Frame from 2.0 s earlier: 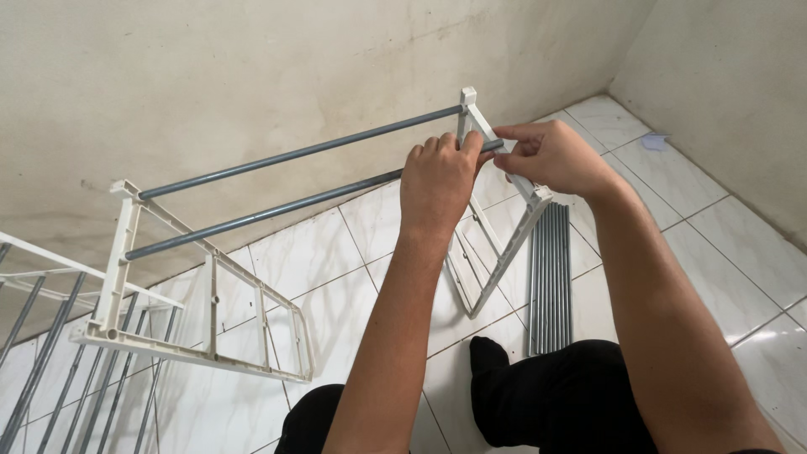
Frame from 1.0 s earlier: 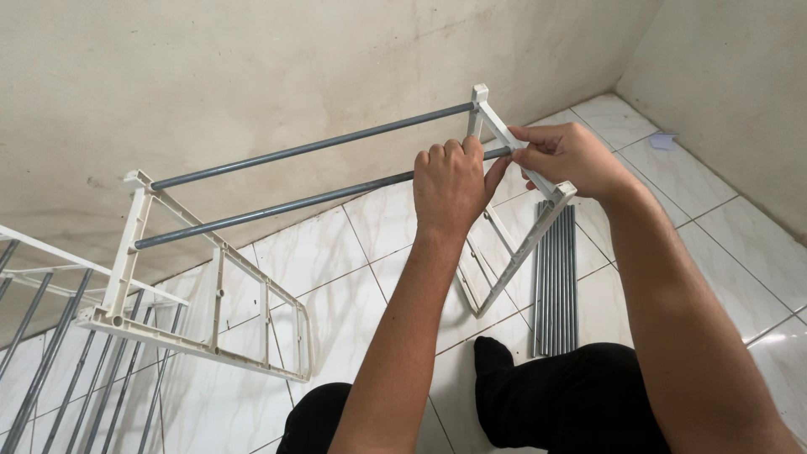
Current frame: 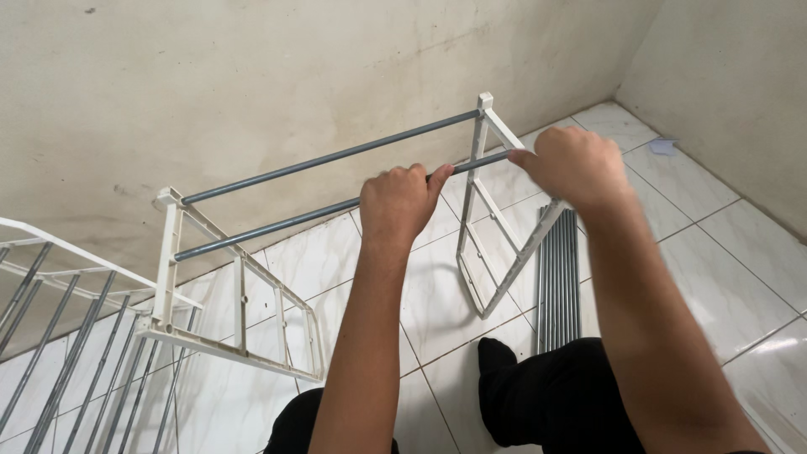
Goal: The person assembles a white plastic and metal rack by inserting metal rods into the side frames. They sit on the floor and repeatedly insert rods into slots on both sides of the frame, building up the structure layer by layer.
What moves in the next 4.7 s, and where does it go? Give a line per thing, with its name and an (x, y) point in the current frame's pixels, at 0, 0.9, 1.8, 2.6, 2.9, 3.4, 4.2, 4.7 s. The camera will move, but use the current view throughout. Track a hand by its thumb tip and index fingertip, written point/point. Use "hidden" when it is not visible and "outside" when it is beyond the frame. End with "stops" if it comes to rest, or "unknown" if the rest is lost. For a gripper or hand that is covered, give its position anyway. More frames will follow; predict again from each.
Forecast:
white plastic rack frame with metal rods: (340, 233) (347, 249) (343, 244) (325, 239) (318, 222) stops
gray metal rod: (347, 206) (344, 231) (348, 215) (319, 203) (313, 188) stops
gray metal rod: hidden hidden hidden hidden hidden hidden (570, 266) (551, 262)
left hand: (451, 167)/(418, 195) (460, 176)/(431, 195) (451, 176)/(421, 190) (411, 208)/(389, 182) (411, 216)/(392, 186) (507, 248)/(510, 232) (528, 332)/(530, 316) (523, 336)/(521, 325)
right hand: (515, 156)/(541, 169) (495, 141)/(512, 173) (514, 158)/(533, 133) (487, 195)/(494, 184) (498, 192)/(508, 172) (594, 172)/(603, 170) (566, 318)/(575, 319) (547, 336)/(557, 339)

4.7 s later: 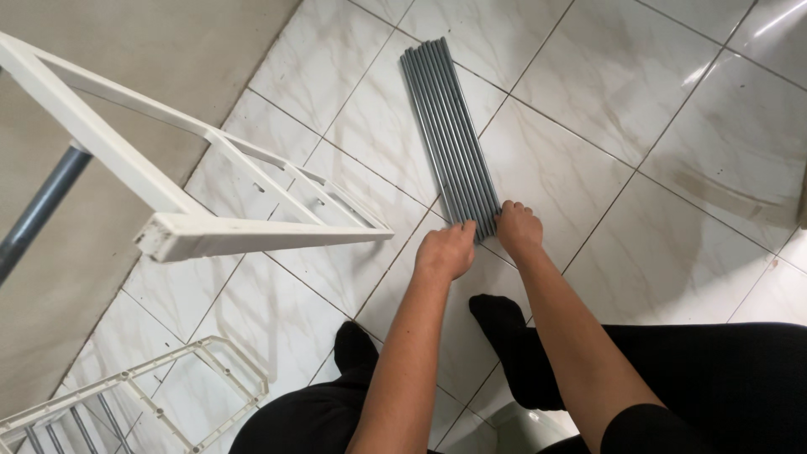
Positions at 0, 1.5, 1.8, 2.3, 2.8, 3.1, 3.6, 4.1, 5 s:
white plastic rack frame with metal rods: (151, 240) (151, 240) (151, 240) (151, 240) (225, 213) (240, 208) (217, 201) (209, 196) (211, 187)
gray metal rod: (35, 217) (35, 217) (35, 217) (35, 217) (170, 201) (190, 202) (151, 186) (144, 178) (144, 161)
gray metal rod: (473, 130) (595, 153) (496, 112) (196, 261) (97, 450) (117, 448) (114, 432) (116, 430) outside
left hand: (469, 248)/(463, 235) (417, 277)/(388, 237) (180, 429)/(104, 449) outside outside outside outside outside outside
right hand: (497, 218)/(508, 215) (495, 213)/(503, 192) (357, 264)/(371, 240) outside outside outside outside outside outside

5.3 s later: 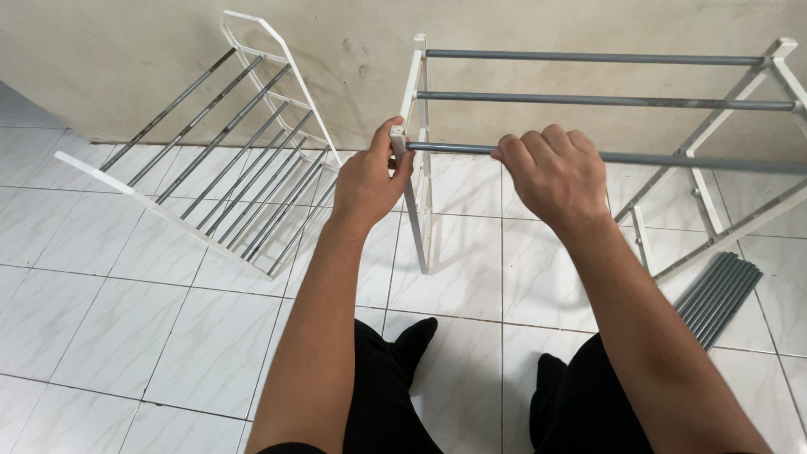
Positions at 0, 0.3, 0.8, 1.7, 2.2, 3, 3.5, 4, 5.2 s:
white plastic rack frame with metal rods: (574, 145) (576, 144) (584, 146) (590, 152) stops
gray metal rod: (603, 101) (601, 98) (610, 102) (615, 113) (614, 107) stops
gray metal rod: (609, 158) (608, 161) (612, 170) (613, 184) (612, 180) (614, 174) (613, 175) (613, 180) (616, 173)
left hand: (410, 155)/(398, 119) (409, 154)/(398, 117) (409, 156)/(399, 117) (416, 154)/(408, 115) (421, 157)/(413, 116) (423, 154)/(413, 113) (424, 155)/(414, 115) (423, 157)/(415, 116) (433, 156)/(421, 117)
right hand: (493, 146)/(517, 153) (483, 156)/(510, 147) (482, 152)/(514, 158) (464, 170)/(488, 152) (464, 163)/(491, 158) (457, 156)/(483, 155) (455, 156)/(479, 154) (456, 161)/(476, 151) (452, 155)/(461, 145)

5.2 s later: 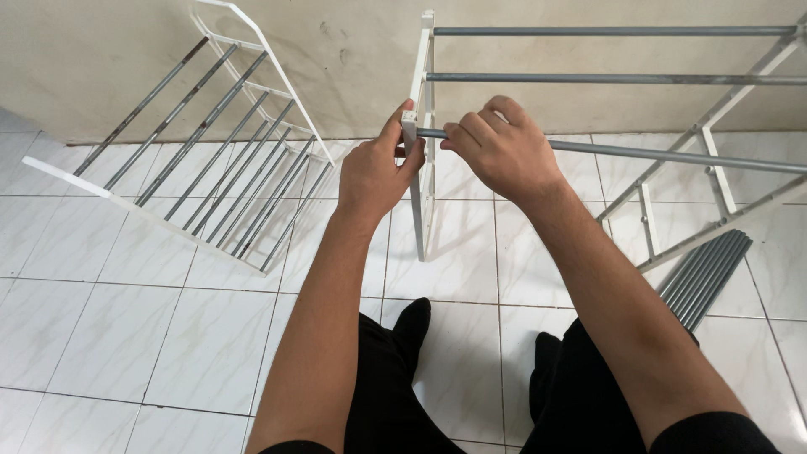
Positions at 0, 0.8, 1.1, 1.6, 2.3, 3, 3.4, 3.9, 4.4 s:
white plastic rack frame with metal rods: (590, 129) (590, 129) (575, 123) (568, 116) (568, 102) (586, 94) (591, 106) (600, 99) (604, 96)
gray metal rod: (614, 79) (612, 65) (598, 62) (579, 67) (593, 48) (620, 29) (624, 46) (641, 34) (648, 32)
gray metal rod: (612, 150) (626, 135) (593, 130) (567, 140) (560, 124) (576, 92) (588, 110) (596, 90) (594, 84)
left hand: (423, 143)/(408, 102) (430, 130)/(429, 88) (555, 142)/(552, 91) (777, 154)/(786, 124) (781, 146)/(755, 134) outside/(797, 128) outside outside/(804, 141) outside
right hand: (443, 142)/(452, 130) outside outside outside outside outside outside outside outside

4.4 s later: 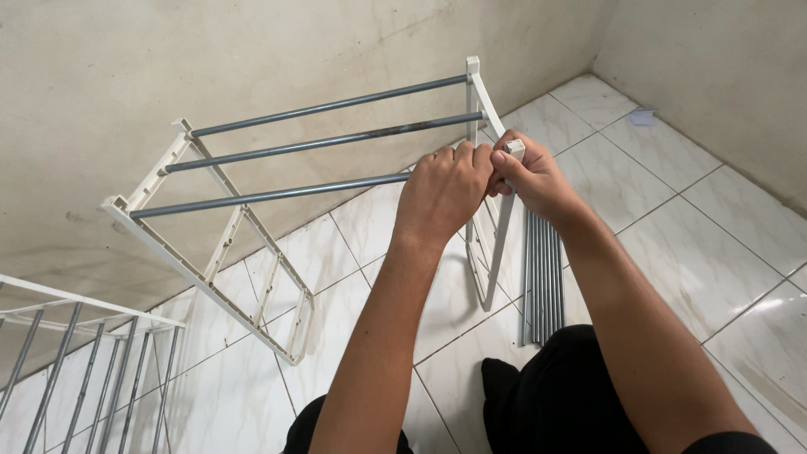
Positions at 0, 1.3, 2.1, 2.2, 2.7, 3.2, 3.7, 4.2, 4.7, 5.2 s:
white plastic rack frame with metal rods: (330, 195) (323, 199) (345, 202) (346, 203) (349, 209) (347, 213) (337, 219) (325, 213) (304, 192) (374, 189)
gray metal rod: (325, 141) (313, 151) (333, 152) (334, 153) (333, 162) (329, 168) (318, 172) (307, 165) (262, 131) (253, 213)
gray metal rod: (318, 189) (311, 204) (339, 202) (347, 202) (352, 212) (355, 221) (347, 223) (327, 215) (272, 170) (268, 254)
left hand: (481, 163)/(471, 162) (470, 166)/(469, 165) (447, 180)/(409, 168) (433, 186)/(390, 189) (440, 190)/(400, 199) (443, 189)/(407, 205) (439, 193)/(402, 203) (415, 187)/(378, 181) (379, 170)/(347, 111) (260, 152)/(250, 89)
right hand: (498, 151)/(497, 161) (497, 168)/(489, 155) (516, 149)/(515, 124) (511, 144)/(522, 120) (494, 138)/(514, 149) (505, 136)/(512, 143) (499, 139)/(508, 140) (486, 209)/(490, 199) (462, 167)/(471, 154) (382, 170)/(393, 147)

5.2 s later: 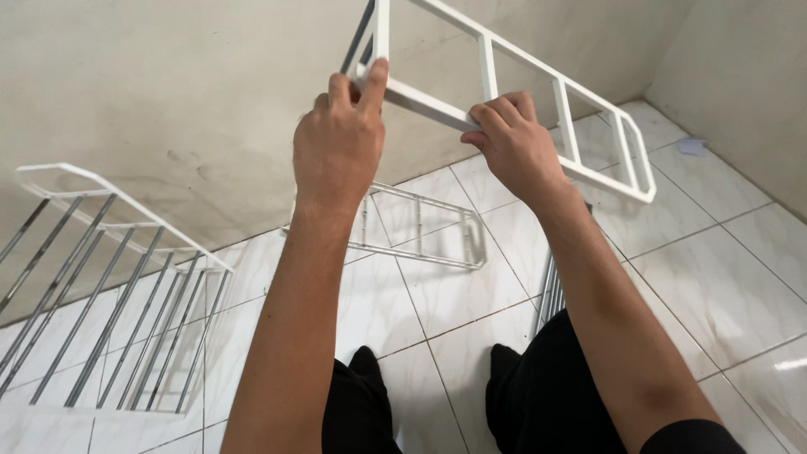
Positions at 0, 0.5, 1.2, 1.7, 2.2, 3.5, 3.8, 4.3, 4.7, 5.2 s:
white plastic rack frame with metal rods: (448, 158) (432, 188) (430, 199) (432, 201) (418, 192) (406, 226) (406, 247) (408, 251) (403, 253) (410, 246)
gray metal rod: (344, 164) (326, 222) (326, 220) (326, 218) (318, 213) (404, 262) (410, 281) (415, 284) (415, 280) (421, 277)
gray metal rod: (349, 202) (331, 260) (343, 281) (335, 259) (326, 267) (413, 286) (419, 303) (423, 310) (422, 310) (429, 307)
left hand: (370, 108)/(379, 54) (337, 202)/(321, 176) (336, 230)/(331, 214) (393, 217)/(392, 195) (364, 199)/(365, 182) (321, 254)/(313, 250) (321, 281)/(307, 274) (325, 298)/(306, 292) (329, 320)/(314, 319) (377, 355)/(356, 342)
right hand: (460, 138)/(473, 120) (408, 189)/(412, 172) (394, 217)/(397, 203) (414, 208)/(412, 183) (479, 191)/(481, 155) (507, 240)/(535, 220) (509, 245)/(520, 242) (508, 255)/(519, 252) (506, 279)/(515, 274) (509, 296)/(532, 285)

